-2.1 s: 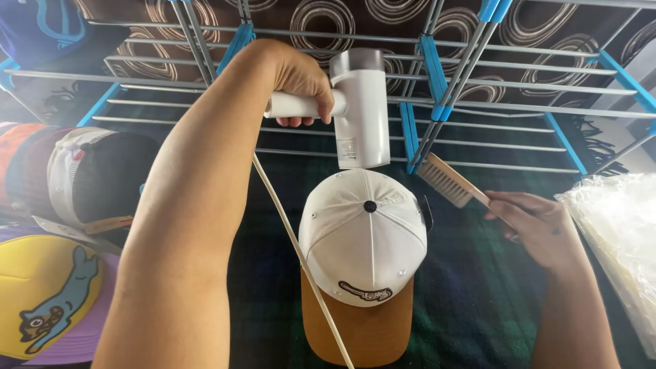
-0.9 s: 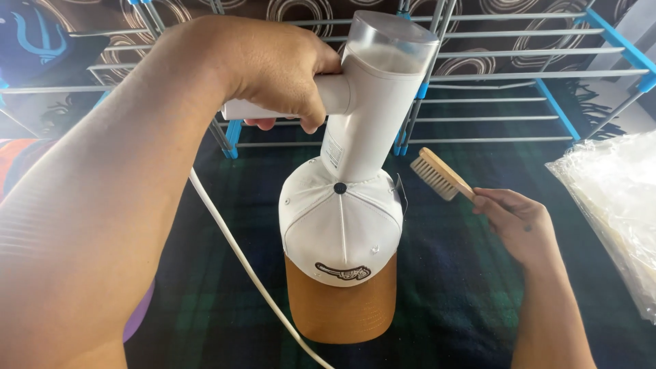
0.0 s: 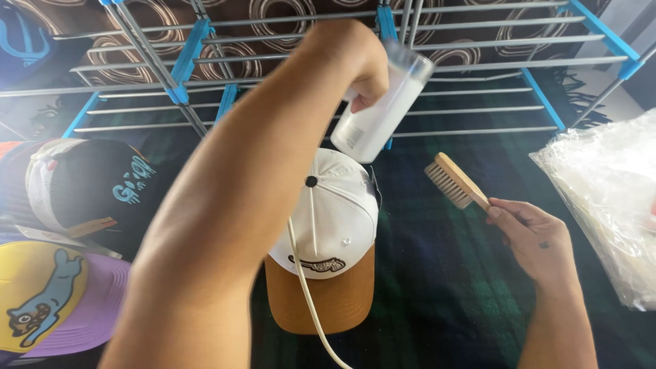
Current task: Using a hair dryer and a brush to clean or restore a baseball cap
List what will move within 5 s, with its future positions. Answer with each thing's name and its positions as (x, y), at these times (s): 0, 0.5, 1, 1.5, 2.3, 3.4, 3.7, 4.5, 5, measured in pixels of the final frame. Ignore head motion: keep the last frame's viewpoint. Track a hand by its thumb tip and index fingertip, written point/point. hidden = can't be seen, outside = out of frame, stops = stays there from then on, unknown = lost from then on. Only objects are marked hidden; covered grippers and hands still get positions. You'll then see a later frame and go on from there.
white handheld steamer (dryer): (384, 105) (409, 120) (425, 104) (432, 160) (411, 108) (465, 174) (481, 203) (527, 229) (244, 183)
wooden brush: (458, 182) (482, 198) (487, 218) (490, 227) (413, 230) (421, 212) (461, 237) (548, 257) (368, 209)
left hand: (355, 108)/(352, 86) (373, 109)/(389, 70) (357, 124)/(366, 69) (355, 167)/(353, 161) (285, 148)/(321, 110) (343, 208)/(354, 177) (396, 232)/(396, 219) (431, 255)/(458, 218) (183, 284)/(178, 223)
right hand: (493, 208)/(488, 203) (523, 232)/(515, 226) (524, 262)/(519, 253) (525, 279)/(519, 266) (437, 276)/(436, 259) (435, 224)/(425, 214) (478, 263)/(469, 247) (555, 291)/(560, 274) (395, 250)/(391, 223)

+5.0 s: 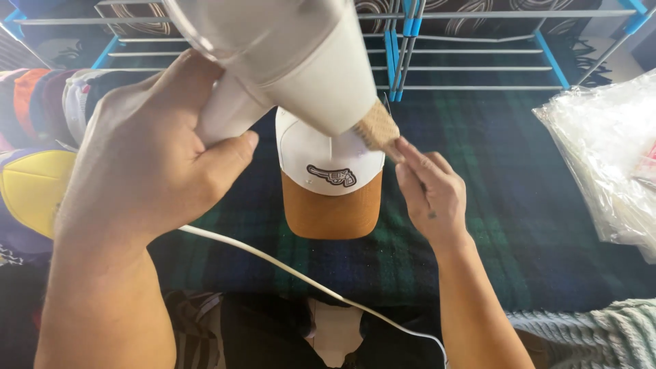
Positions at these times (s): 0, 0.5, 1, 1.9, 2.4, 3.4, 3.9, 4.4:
white handheld steamer (dryer): (287, 51) (246, 77) (346, 80) (438, 206) (433, 225) (383, 234) (338, 221) (213, 228)
wooden brush: (379, 129) (375, 154) (438, 171) (515, 214) (528, 215) (444, 195) (406, 192) (411, 208)
left hand: (235, 134)/(231, 85) (232, 160)/(218, 118) (269, 150)/(291, 99) (378, 206)/(413, 178) (372, 231)/(389, 197) (321, 234)/(336, 210) (273, 278)/(288, 225) (195, 296)/(189, 266)
right hand: (402, 167)/(400, 142) (404, 193)/(401, 173) (445, 218)/(455, 198) (507, 265)/(523, 244) (521, 268)/(538, 246) (452, 253)/(466, 226) (419, 235)/(428, 210) (427, 252)/(438, 224)

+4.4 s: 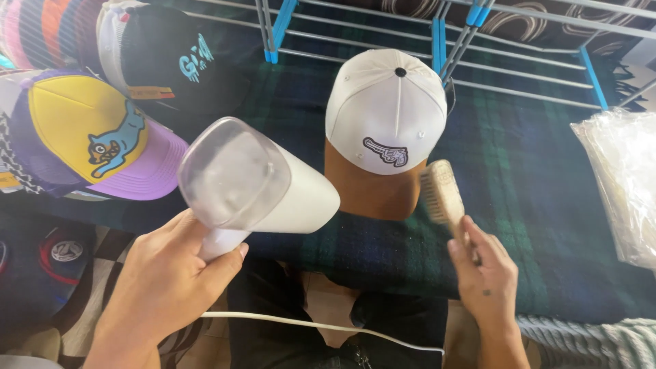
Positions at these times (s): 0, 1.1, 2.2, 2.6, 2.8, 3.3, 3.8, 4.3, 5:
white handheld steamer (dryer): (258, 184) (315, 154) (398, 172) (471, 213) (517, 196) (499, 201) (414, 227) (462, 196) (303, 144)
wooden brush: (445, 200) (479, 239) (498, 254) (514, 277) (514, 269) (519, 272) (510, 262) (503, 257) (477, 244)
left hand: (234, 251)/(229, 219) (276, 208)/(282, 170) (323, 213)/(342, 169) (365, 217)/(404, 193) (445, 192)/(450, 187) (441, 196)/(446, 202) (314, 241)/(353, 203) (394, 204)/(420, 172) (274, 200)/(277, 163)
right hand: (455, 244)/(469, 219) (512, 295)/(507, 252) (519, 306)/(527, 278) (522, 310)/(532, 282) (531, 317)/(540, 292) (535, 322)/(549, 292) (527, 316)/(539, 288) (516, 298)/(529, 270) (499, 293)/(506, 266)

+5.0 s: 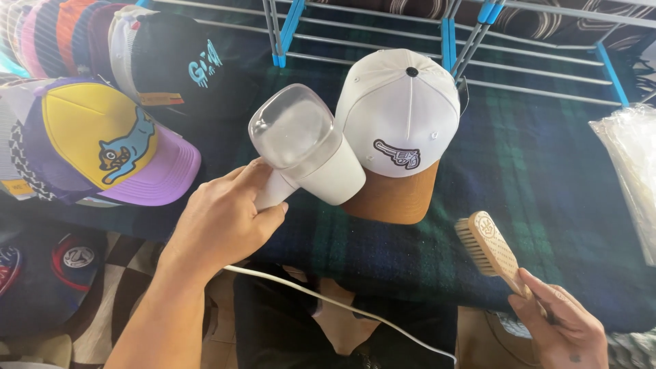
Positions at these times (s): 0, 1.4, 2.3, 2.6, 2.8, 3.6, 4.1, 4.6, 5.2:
white handheld steamer (dryer): (308, 149) (212, 189) (228, 170) (217, 175) (213, 178) (234, 178) (236, 174) (233, 174) (230, 180)
wooden brush: (490, 249) (422, 212) (368, 175) (368, 118) (356, 132) (466, 57) (495, 62) (421, 154) (403, 177)
left hand: (278, 206)/(281, 169) (218, 261)/(193, 268) (241, 229)/(221, 228) (232, 233)/(209, 208) (230, 235)/(208, 211) (241, 233)/(226, 218) (250, 230)/(234, 209) (254, 227)/(233, 209) (252, 229)/(225, 201)
right hand: (514, 301)/(521, 273) (440, 260)/(446, 250) (403, 200)/(393, 185) (430, 156)/(402, 127) (435, 175)/(394, 143) (504, 89)/(508, 63) (523, 102)/(536, 79) (457, 190)/(461, 174) (447, 181)/(447, 170)

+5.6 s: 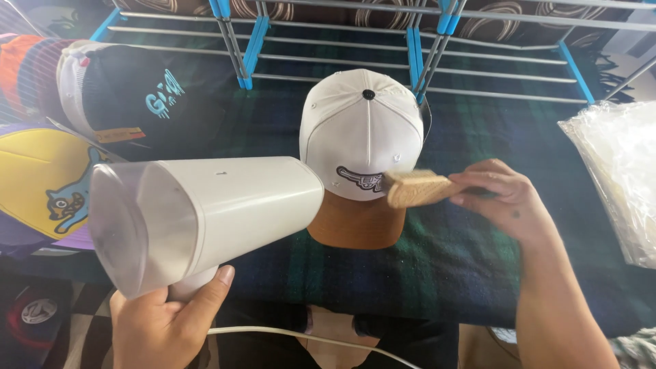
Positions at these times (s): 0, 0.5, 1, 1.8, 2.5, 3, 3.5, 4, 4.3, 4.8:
white handheld steamer (dryer): (205, 220) (253, 133) (429, 64) outside outside (469, 27) (422, 39) outside outside (423, 0)
wooden brush: (421, 189) (405, 136) (476, 84) (423, 121) (414, 108) (475, 105) (477, 115) (399, 96) (393, 76) (429, 104)
left hand: (224, 276)/(206, 258) (243, 225)/(204, 227) (333, 153)/(344, 95) (388, 17)/outside (358, 8)/outside (421, 36)/(418, 6) (395, 29)/(396, 7) outside outside (377, 11)/(378, 3)
right hand: (456, 203)/(452, 181) (442, 167)/(441, 140) (482, 105)/(487, 94) (457, 147)/(459, 135) (421, 113)/(414, 127) (503, 125)/(490, 128) (512, 140)/(496, 136) (426, 105)/(419, 109) (424, 84)/(413, 89) (449, 108)/(441, 114)

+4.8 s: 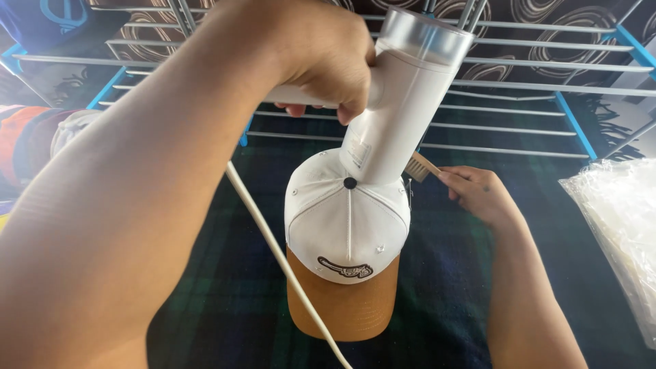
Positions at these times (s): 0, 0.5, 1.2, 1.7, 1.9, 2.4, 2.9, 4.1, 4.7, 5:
white handheld steamer (dryer): (402, 100) (373, 84) (244, 97) (226, 81) (221, 83) (293, 90) (309, 85) (261, 112) (201, 176) (120, 183)
wooden brush: (422, 167) (444, 149) (337, 148) (361, 133) (377, 127) (409, 139) (434, 149) (460, 119) (322, 143) (269, 176)
left hand: (353, 114)/(357, 97) (349, 94)/(348, 75) (218, 123)/(201, 120) (173, 126)/(177, 110) (161, 133)/(178, 109) (238, 132)/(256, 109) (279, 103)/(278, 97) (230, 152)/(244, 126) (179, 229)/(185, 201) (108, 256)/(122, 210)
right hand: (443, 174)/(436, 176) (475, 166)/(471, 168) (381, 153)/(381, 159) (386, 133)/(389, 131) (427, 140)/(418, 122) (400, 163)/(397, 169) (466, 161)/(466, 162) (508, 134)/(505, 126) (345, 139)/(363, 139) (302, 171)/(312, 181)

